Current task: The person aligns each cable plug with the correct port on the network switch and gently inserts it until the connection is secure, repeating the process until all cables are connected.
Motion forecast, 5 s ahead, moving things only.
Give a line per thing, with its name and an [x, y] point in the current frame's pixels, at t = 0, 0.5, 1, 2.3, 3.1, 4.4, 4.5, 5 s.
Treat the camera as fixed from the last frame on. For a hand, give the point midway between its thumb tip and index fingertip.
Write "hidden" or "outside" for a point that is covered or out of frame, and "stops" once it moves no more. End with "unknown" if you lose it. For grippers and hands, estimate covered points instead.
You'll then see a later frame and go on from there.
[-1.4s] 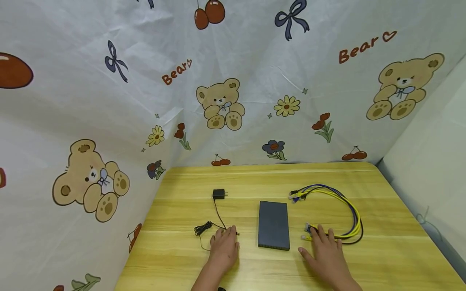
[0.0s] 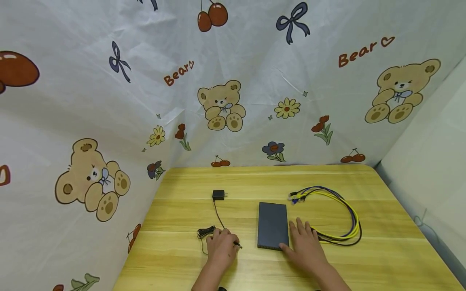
left hand: [243, 248] [244, 248] [245, 244] [246, 241] [247, 242] [258, 247] stops
right hand: [289, 235] [288, 235] [286, 235] [270, 237] stops

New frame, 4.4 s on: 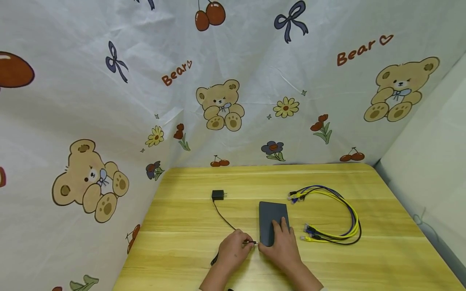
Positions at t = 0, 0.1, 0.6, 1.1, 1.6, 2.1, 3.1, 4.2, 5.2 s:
left hand: [257, 247] [258, 248] [259, 247] [260, 245] [261, 246] [262, 244] [262, 244] [261, 245] [276, 248]
right hand: [270, 232] [270, 232] [270, 234] [270, 234] [270, 235] [271, 233] [270, 235] [267, 240] [298, 235]

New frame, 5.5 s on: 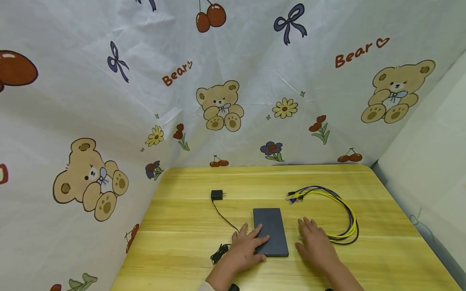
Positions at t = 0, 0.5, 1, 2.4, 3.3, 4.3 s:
dark gray network switch: [270, 232] [270, 232] [267, 234] [267, 234] [267, 234] [272, 242]
left hand: [273, 248] [272, 248] [270, 250] [296, 231] [287, 236] [290, 245]
right hand: [301, 233] [311, 233] [311, 234] [298, 236] [301, 232] [296, 235]

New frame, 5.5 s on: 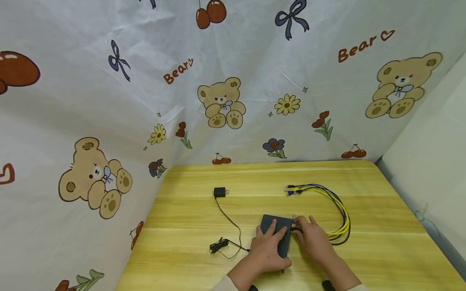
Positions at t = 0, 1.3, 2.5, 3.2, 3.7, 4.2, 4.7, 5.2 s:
yellow ethernet cable: [346, 213] [346, 213] [336, 212] stops
yellow ethernet cable: [348, 219] [348, 219] [339, 220] stops
right hand: [298, 228] [302, 239] [300, 239] [303, 244] [301, 241] [298, 237] stops

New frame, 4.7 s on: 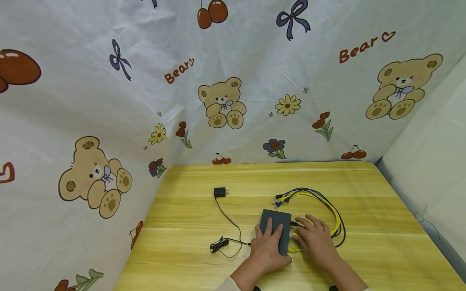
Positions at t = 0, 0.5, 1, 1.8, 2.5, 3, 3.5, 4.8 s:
right hand: [298, 238] [297, 239] [294, 237] [295, 234] [295, 249] [303, 248] [305, 250] [303, 240]

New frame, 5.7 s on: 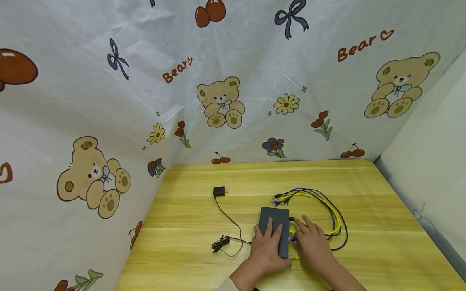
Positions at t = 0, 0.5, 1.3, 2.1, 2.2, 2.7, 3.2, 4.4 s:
right hand: [298, 245] [296, 247] [294, 242] [301, 252] [302, 252] [313, 255] [310, 256] [297, 256]

